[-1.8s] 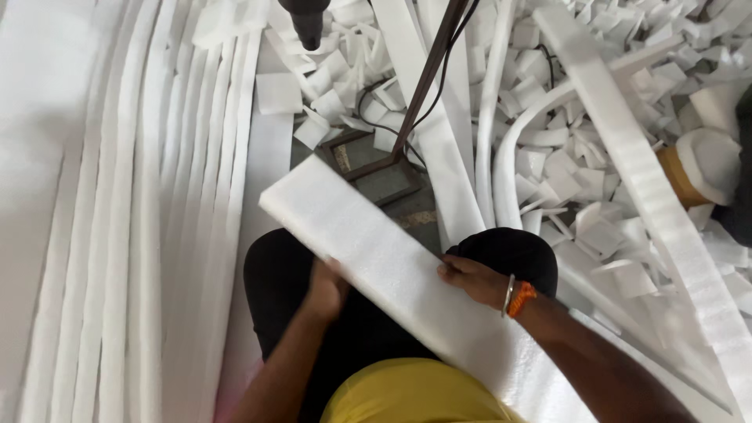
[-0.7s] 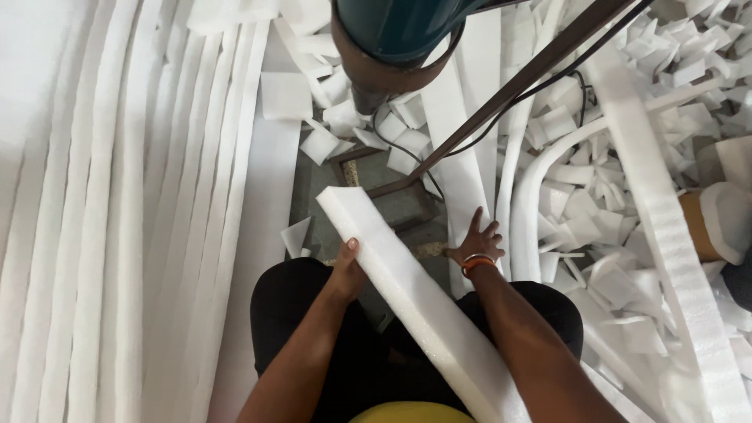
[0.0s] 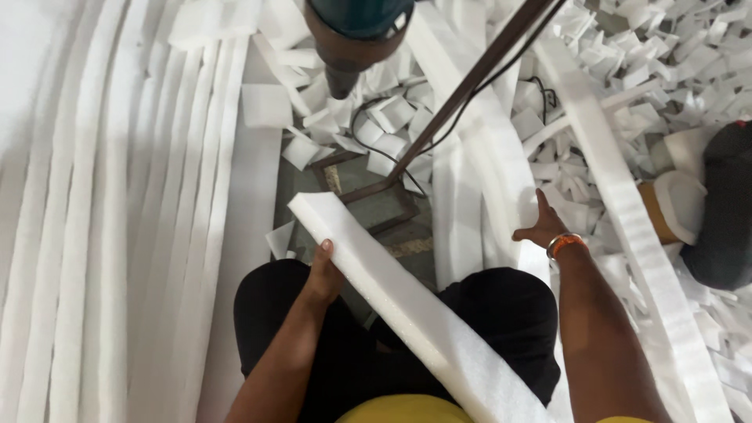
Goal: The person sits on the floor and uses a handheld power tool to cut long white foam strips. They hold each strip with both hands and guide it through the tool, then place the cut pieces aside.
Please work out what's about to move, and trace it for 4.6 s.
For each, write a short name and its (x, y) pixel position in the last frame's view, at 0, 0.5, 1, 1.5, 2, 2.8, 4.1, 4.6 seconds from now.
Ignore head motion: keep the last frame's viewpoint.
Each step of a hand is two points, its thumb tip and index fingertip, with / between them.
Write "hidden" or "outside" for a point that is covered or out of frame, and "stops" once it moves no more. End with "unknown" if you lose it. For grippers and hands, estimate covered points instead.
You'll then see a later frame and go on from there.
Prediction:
long white foam strip: (417, 317) (418, 307) (417, 306) (419, 322) (424, 329) (422, 274) (456, 382) (410, 337)
wide white foam strip: (511, 194) (546, 184) (595, 200) (632, 213) (733, 264) (671, 323) (422, 311) (463, 320)
left hand: (325, 247)/(348, 230) (325, 241)/(346, 225) (325, 235)/(345, 221) (325, 241)/(332, 218) (324, 247)/(326, 217) (311, 219)/(323, 198) (294, 245)/(312, 217) (284, 249)/(301, 222)
right hand: (514, 239)/(540, 189) (539, 232)/(569, 182) (625, 234)/(573, 221) (602, 255)/(665, 196) (601, 276)/(658, 218) (577, 287)/(616, 226) (598, 414)/(570, 357) (469, 320)/(461, 257)

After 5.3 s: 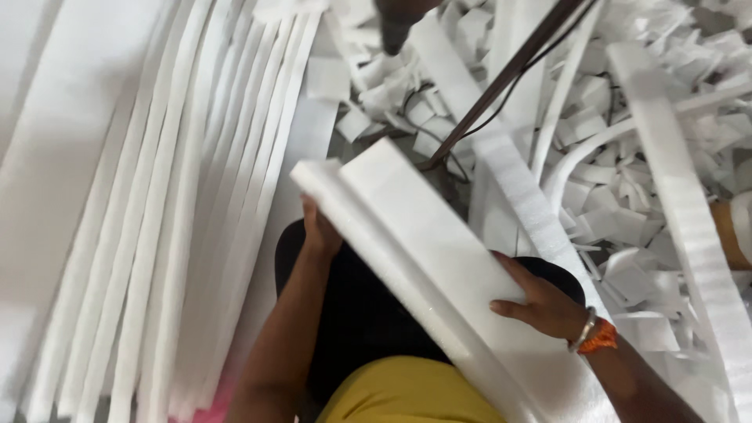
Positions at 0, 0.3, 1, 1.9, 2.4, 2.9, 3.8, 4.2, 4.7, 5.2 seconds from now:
long white foam strip: (411, 294) (423, 288) (422, 280) (430, 278) (429, 280) (439, 264) (434, 256) (441, 291) (437, 297) (443, 292)
wide white foam strip: (476, 276) (470, 264) (474, 263) (467, 249) (469, 248) (482, 243) (478, 232) (488, 267) (484, 279) (489, 274)
left hand: (316, 194)/(335, 176) (337, 190)/(348, 172) (352, 196)/(347, 173) (380, 186)/(360, 159) (373, 183)/(356, 158) (352, 158)/(400, 139) (361, 130)/(371, 125) (370, 166)/(376, 159) (365, 174)/(382, 166) (414, 233)/(358, 198)
right hand: (490, 306)/(491, 251) (485, 291)/(488, 240) (487, 294)/(490, 226) (465, 244)/(467, 182) (452, 210)/(451, 161) (458, 191)/(454, 155) (445, 193)/(460, 119) (454, 240)/(462, 167) (446, 247)/(455, 173) (464, 241)/(461, 174)

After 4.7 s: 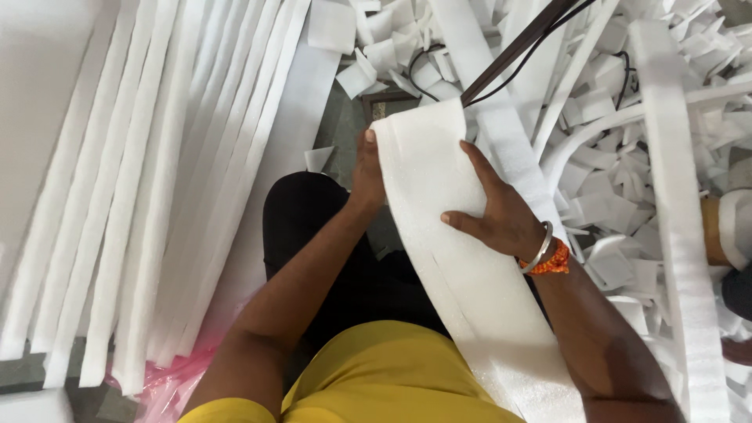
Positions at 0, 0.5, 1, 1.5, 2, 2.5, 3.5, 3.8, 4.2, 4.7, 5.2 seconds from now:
long white foam strip: (429, 270) (437, 266) (435, 255) (430, 209) (433, 165) (427, 189) (432, 264) (433, 261) (434, 256) (434, 240) (434, 233)
wide white foam strip: (479, 258) (487, 253) (485, 244) (479, 200) (482, 155) (475, 175) (480, 251) (480, 245) (484, 241) (477, 222) (480, 214)
left hand: (372, 133)/(389, 129) (416, 203)/(360, 159) (406, 180)/(372, 137) (367, 104)/(378, 76) (369, 31)/(372, 5) (376, 69)/(366, 33) (372, 153)/(338, 127) (387, 117)/(348, 103) (382, 102)/(374, 89) (367, 82)/(375, 82) (428, 187)/(378, 147)
right hand: (447, 221)/(468, 144) (467, 217)/(474, 147) (485, 197)/(482, 156) (465, 134)/(467, 101) (462, 76)/(473, 21) (439, 124)/(469, 38) (454, 215)/(476, 135) (459, 224)/(489, 139) (472, 234)/(494, 149) (486, 237)/(494, 172) (491, 215)/(491, 164)

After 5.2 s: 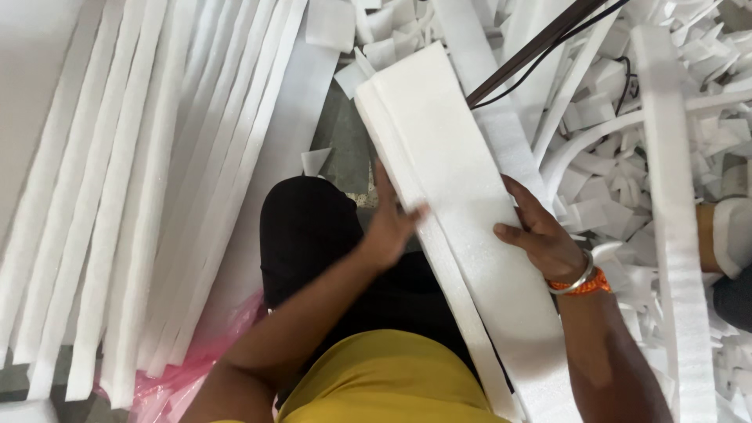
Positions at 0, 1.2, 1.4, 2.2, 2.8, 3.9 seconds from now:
long white foam strip: (435, 247) (420, 187) (421, 169) (413, 209) (382, 274) (343, 242)
wide white foam strip: (482, 229) (474, 172) (474, 154) (466, 196) (432, 257) (435, 218)
left hand: (431, 202)/(378, 155) (357, 62)/(361, 51) (352, 25)/(353, 8) (367, 107)/(351, 85) (327, 214)/(318, 184) (282, 258)/(261, 156)
right hand: (493, 231)/(494, 177) (475, 117)/(475, 80) (464, 61)/(479, 16) (443, 149)/(472, 85) (402, 221)/(409, 150) (423, 176)/(451, 93)

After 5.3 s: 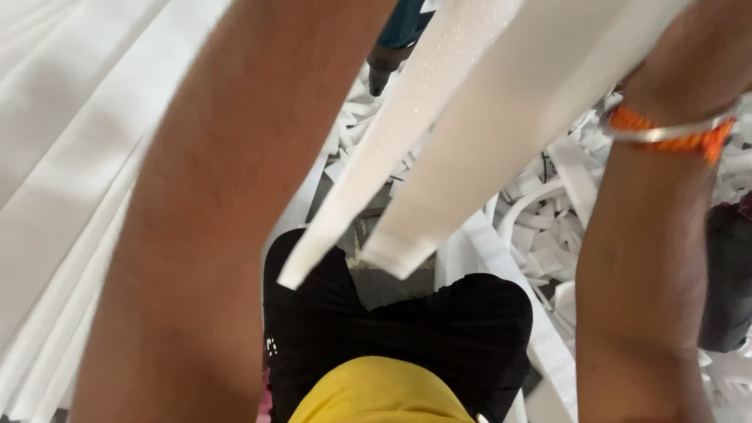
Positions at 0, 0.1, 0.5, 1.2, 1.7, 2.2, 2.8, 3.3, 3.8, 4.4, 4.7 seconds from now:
long white foam strip: (397, 135) (401, 130) (550, 155) (480, 273) (453, 219) (493, 228) (473, 222) (459, 205) (451, 197) (448, 192) (452, 198)
wide white foam strip: (515, 124) (525, 120) (571, 219) (473, 303) (449, 265) (447, 258) (435, 243) (424, 227) (420, 215) (418, 212) (421, 218)

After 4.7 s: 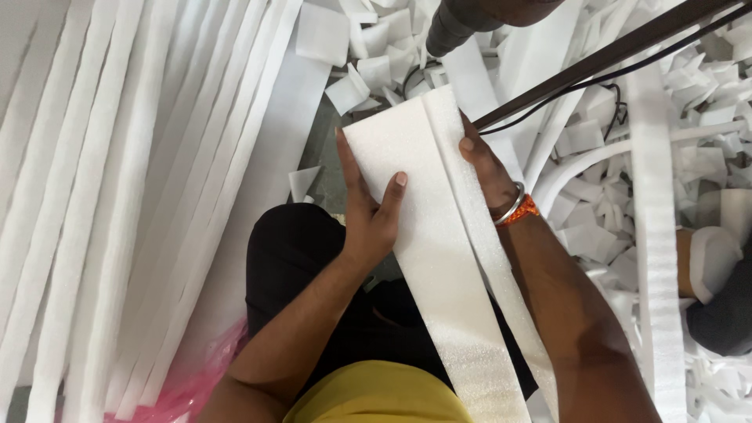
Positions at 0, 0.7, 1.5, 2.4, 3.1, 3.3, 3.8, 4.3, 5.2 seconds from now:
long white foam strip: (488, 249) (486, 223) (494, 301) (486, 283) (490, 194) (479, 210) (487, 326) (492, 327) (494, 322)
wide white foam strip: (437, 268) (428, 231) (437, 308) (425, 285) (430, 200) (424, 216) (430, 332) (439, 341) (437, 335)
left hand: (403, 176)/(340, 132) (404, 128)/(329, 69) (400, 211)/(340, 158) (391, 191)/(332, 150) (398, 92)/(340, 35) (389, 118)/(327, 62) (396, 257)/(349, 208) (372, 239)/(329, 190) (363, 197)/(335, 157)
right hand: (464, 144)/(439, 105) (454, 96)/(454, 57) (432, 187)/(435, 127) (457, 204)/(447, 150) (465, 115)/(461, 54) (449, 133)/(450, 67) (431, 300)/(431, 199) (443, 257)/(453, 181) (427, 238)/(436, 166)

